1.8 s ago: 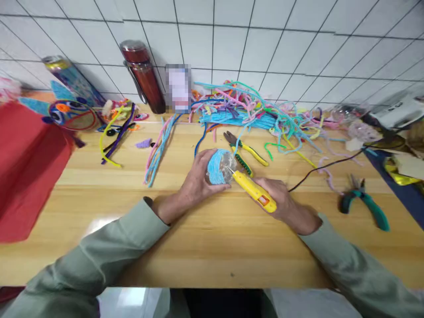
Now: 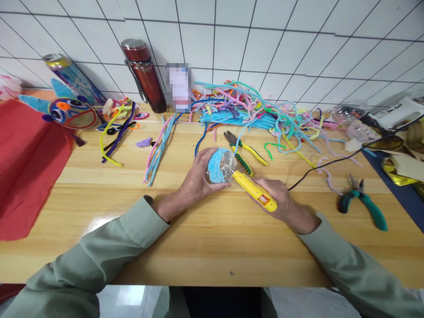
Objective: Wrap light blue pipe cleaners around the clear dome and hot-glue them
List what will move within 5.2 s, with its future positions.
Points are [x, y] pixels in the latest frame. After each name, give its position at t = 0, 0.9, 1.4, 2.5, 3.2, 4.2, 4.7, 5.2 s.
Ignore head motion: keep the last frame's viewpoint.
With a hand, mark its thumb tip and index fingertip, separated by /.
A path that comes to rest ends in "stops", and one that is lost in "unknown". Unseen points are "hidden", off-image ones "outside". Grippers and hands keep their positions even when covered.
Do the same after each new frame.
yellow hot glue gun: [256, 191] [257, 191] [256, 191] [256, 189] [280, 168] [280, 177] stops
right hand: [252, 191]/[245, 187] [251, 192]/[246, 184] [250, 192]/[246, 186] [250, 191]/[247, 185] [290, 178]/[278, 165] [233, 183]/[229, 178] [224, 271]/[234, 279] [311, 313]/outside

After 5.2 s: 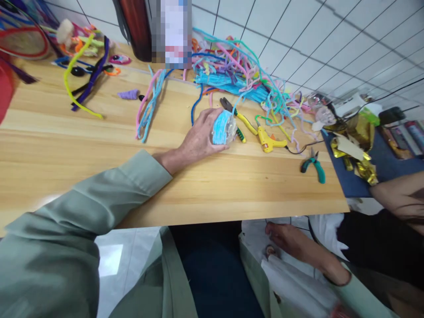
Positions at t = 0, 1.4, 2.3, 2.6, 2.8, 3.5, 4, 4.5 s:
right hand: [274, 235]/[271, 243] [238, 136]/[235, 137] [237, 134]/[235, 137] [242, 137]/[241, 140] [241, 135]/[241, 138] [239, 138]/[237, 139] [238, 136]/[239, 138] [256, 127]/[256, 138]

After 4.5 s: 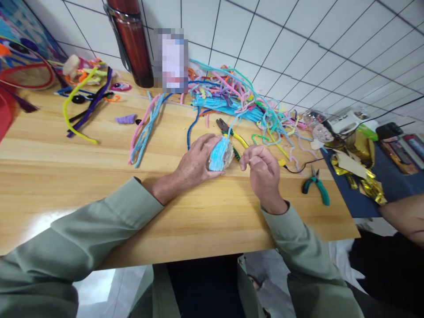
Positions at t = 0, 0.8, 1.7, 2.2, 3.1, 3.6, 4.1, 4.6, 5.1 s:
left hand: [222, 173]/[223, 137] [220, 173]/[220, 137] [220, 172]/[220, 137] [220, 173]/[219, 137] [220, 171]/[212, 135] [218, 168]/[211, 141] [208, 155]/[213, 142] [217, 161]/[214, 143] [219, 163]/[215, 144]
right hand: [251, 154]/[252, 164] [261, 157]/[266, 170] [311, 151]/[297, 159] [273, 145]/[266, 155] [251, 150]/[250, 153] [227, 167]/[227, 156] [229, 166]/[226, 154] [228, 167]/[226, 153] [232, 168]/[228, 151]

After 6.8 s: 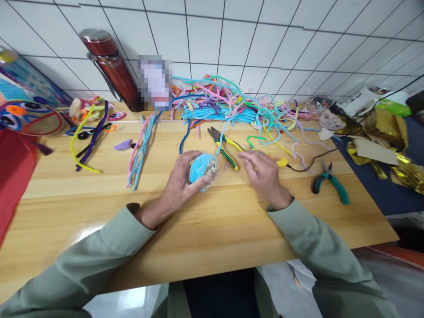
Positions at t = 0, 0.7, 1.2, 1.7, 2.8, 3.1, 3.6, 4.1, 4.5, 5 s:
yellow hot glue gun: [278, 163] [263, 162] [263, 160] hidden [233, 186] [233, 186] [236, 187] [240, 186] stops
left hand: [209, 178]/[201, 155] [211, 184]/[200, 157] [216, 189]/[206, 157] [216, 186]/[203, 153] stops
right hand: [244, 159]/[235, 154] [274, 153]/[265, 151] [274, 163]/[265, 155] unknown

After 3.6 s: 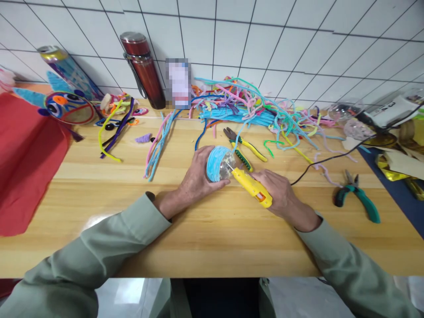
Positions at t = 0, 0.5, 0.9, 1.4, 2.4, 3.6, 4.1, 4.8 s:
right hand: [252, 189]/[245, 178] [255, 189]/[247, 181] [253, 191]/[247, 184] stops

